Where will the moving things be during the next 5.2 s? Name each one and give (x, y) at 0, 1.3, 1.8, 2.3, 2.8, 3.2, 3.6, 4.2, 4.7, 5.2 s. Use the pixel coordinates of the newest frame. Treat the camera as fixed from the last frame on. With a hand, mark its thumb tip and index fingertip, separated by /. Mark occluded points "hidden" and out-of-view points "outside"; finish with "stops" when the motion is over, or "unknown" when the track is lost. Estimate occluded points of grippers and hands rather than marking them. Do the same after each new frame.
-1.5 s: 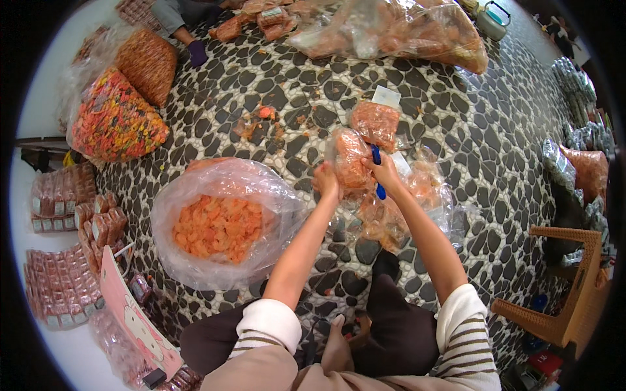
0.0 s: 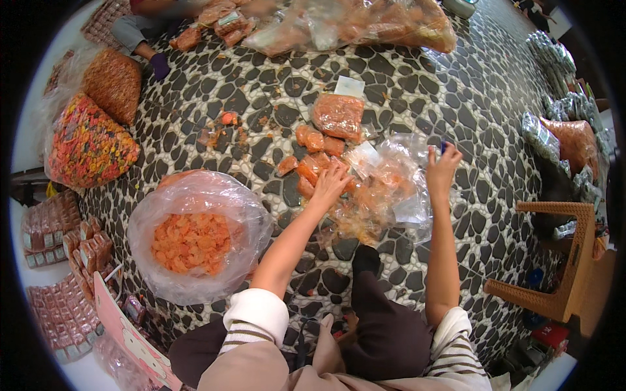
blue-handled knife: (445, 148) (177, 215) (199, 217) (173, 202) (170, 213) (189, 186) (195, 214) (210, 202) (259, 137) (387, 177)
small packet of orange crackers: (337, 174) (167, 202) (138, 213) (160, 219) (159, 233) (177, 225) (172, 228) (178, 215) (236, 160) (381, 182)
left hand: (341, 183)/(349, 173) (157, 201)/(163, 189) (128, 215)/(136, 215) (154, 219)/(143, 206) (168, 245)/(154, 235) (174, 252)/(165, 247) (156, 225)/(163, 225) (165, 229)/(160, 221) (181, 223)/(178, 218) (336, 192)/(341, 180)
right hand: (432, 146)/(446, 144) (182, 227)/(194, 211) (195, 223)/(206, 210) (168, 217)/(173, 202) (162, 218)/(166, 204) (186, 194)/(194, 187) (173, 218)/(175, 210) (193, 205)/(198, 206) (249, 152)/(257, 142) (385, 179)/(390, 173)

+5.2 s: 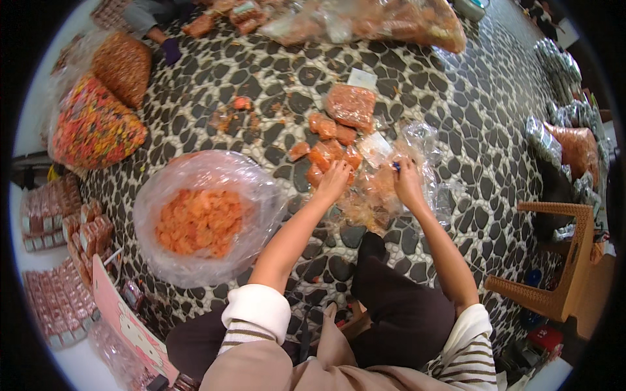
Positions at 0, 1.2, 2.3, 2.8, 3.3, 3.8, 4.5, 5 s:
blue-handled knife: (397, 166) (207, 221) (199, 206) (229, 172) (202, 183) (204, 199) (198, 190) (201, 194)
small packet of orange crackers: (343, 171) (142, 198) (181, 216) (184, 215) (193, 211) (188, 216) (178, 207) (183, 210)
left hand: (346, 180)/(352, 168) (135, 204)/(139, 198) (187, 209)/(180, 204) (171, 212)/(172, 209) (175, 209)/(181, 206) (167, 212)/(167, 210) (166, 211)/(168, 205) (165, 207)/(175, 207)
right hand: (395, 169)/(400, 163) (207, 231)/(213, 216) (187, 209)/(180, 201) (210, 177)/(216, 168) (195, 194)/(200, 185) (187, 203)/(189, 197) (172, 188)/(177, 182) (182, 201)/(182, 192)

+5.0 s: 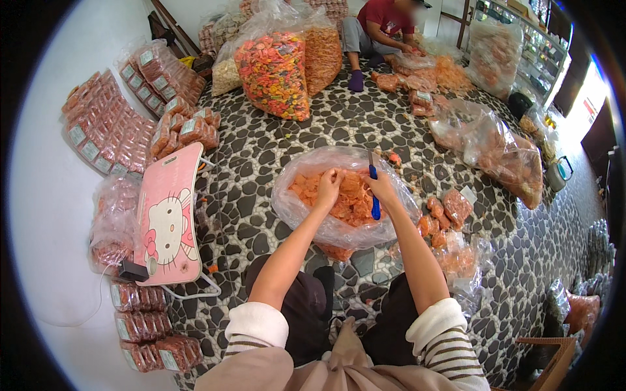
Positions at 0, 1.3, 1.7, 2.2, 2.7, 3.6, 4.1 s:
blue-handled knife: (374, 184) (373, 185) (374, 177) (372, 187) (365, 178) (384, 187) (390, 183)
left hand: (346, 171)/(344, 177) (354, 190)/(351, 187) (351, 181)/(353, 182) (346, 177)/(343, 173) (350, 180)/(344, 172) (355, 179)/(349, 162) (358, 188)/(351, 168)
right hand: (360, 177)/(359, 173) (366, 181)/(367, 176) (368, 178)/(369, 173) (360, 183)/(365, 183) (359, 180)/(363, 169) (370, 181)/(373, 180) (376, 176)/(378, 175)

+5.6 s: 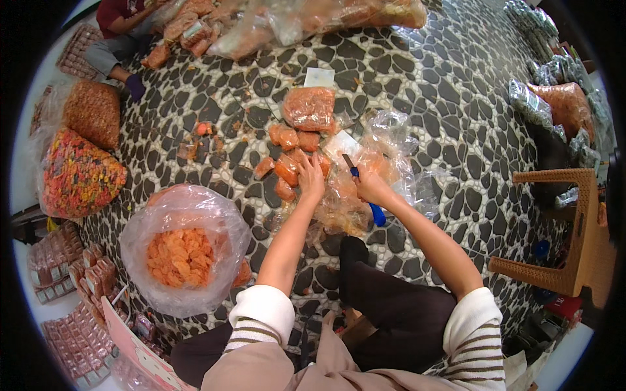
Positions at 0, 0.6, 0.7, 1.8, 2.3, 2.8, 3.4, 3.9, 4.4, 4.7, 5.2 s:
blue-handled knife: (360, 183) (305, 178) (293, 180) (160, 231) (181, 190) (168, 223) (193, 216) (171, 221) (210, 191) (225, 196) (188, 214)
small packet of orange crackers: (315, 164) (268, 165) (256, 165) (157, 235) (181, 232) (172, 239) (178, 224) (175, 238) (205, 218) (211, 216) (176, 237)
left hand: (323, 175)/(313, 154) (272, 166)/(260, 152) (259, 170)/(250, 156) (160, 231)/(157, 223) (180, 232)/(177, 228) (163, 229)/(168, 223) (159, 228)/(172, 215) (157, 232)/(164, 227) (203, 223)/(191, 212) (208, 216)/(201, 208) (164, 241)/(161, 238)
right hand: (355, 176)/(359, 175) (293, 172)/(304, 167) (279, 178)/(291, 171) (162, 240)/(157, 225) (174, 203)/(181, 192) (167, 231)/(168, 222) (173, 221)/(176, 211) (171, 230)/(170, 223) (212, 201)/(213, 200) (217, 202)/(219, 199) (174, 224)/(179, 217)

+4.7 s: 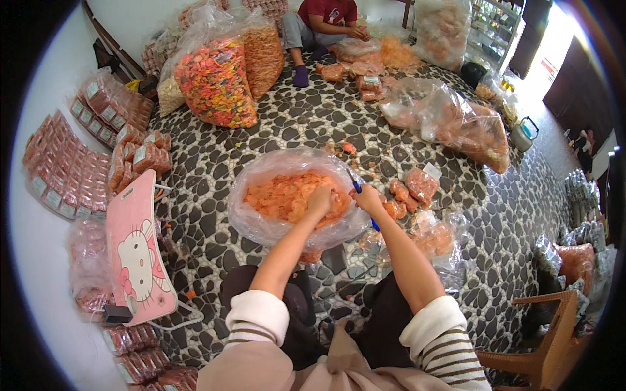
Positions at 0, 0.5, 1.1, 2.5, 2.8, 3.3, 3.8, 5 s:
blue-handled knife: (360, 194) (342, 182) (341, 178) (430, 220) (410, 180) (329, 169) (356, 197) (346, 168)
small packet of orange crackers: (337, 198) (318, 188) (321, 185) hidden hidden hidden hidden hidden
small packet of orange crackers: hidden hidden hidden (404, 211) (380, 173) (300, 172) (293, 165) (326, 182)
left hand: (336, 197)/(333, 189) (307, 182)/(304, 179) (315, 177)/(311, 174) (402, 212)/(401, 204) (377, 170)/(377, 164) (298, 169)/(297, 163) (290, 164)/(289, 162) (318, 193)/(319, 183)
right hand: (352, 193)/(352, 193) (327, 180)/(331, 179) (334, 183)/(338, 181) (417, 210)/(421, 208) (392, 172)/(394, 173) (330, 174)/(336, 171) (338, 188)/(338, 184) (340, 172)/(344, 167)

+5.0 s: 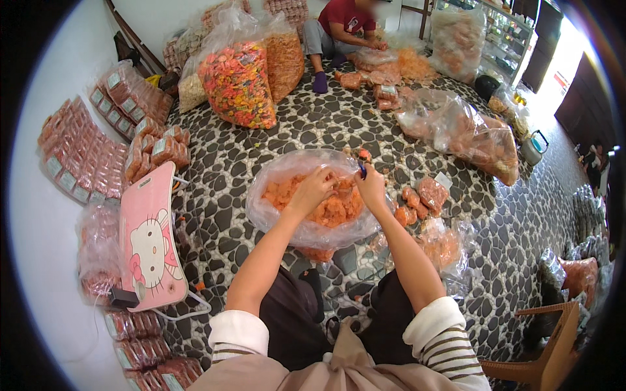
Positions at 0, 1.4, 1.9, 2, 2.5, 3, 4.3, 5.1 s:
blue-handled knife: (363, 171) (354, 187) (474, 229) (480, 232) (427, 234) (429, 207) (363, 181) (358, 172)
small packet of orange crackers: (343, 183) (330, 185) (459, 235) (467, 234) hidden hidden hidden hidden
small packet of orange crackers: hidden hidden hidden hidden (394, 217) (406, 190) (337, 169) (341, 180)
left hand: (335, 193)/(337, 183) (324, 176)/(316, 175) (411, 214)/(407, 211) (416, 220)/(412, 217) (399, 222)/(389, 210) (404, 181)/(408, 181) (337, 165)/(338, 160) (341, 191)/(344, 178)
right hand: (357, 174)/(361, 170) (343, 184)/(344, 187) (468, 227)/(473, 226) (473, 231)/(478, 230) (426, 235)/(428, 236) (423, 199)/(430, 200) (349, 173)/(356, 171) (352, 177)/(358, 175)

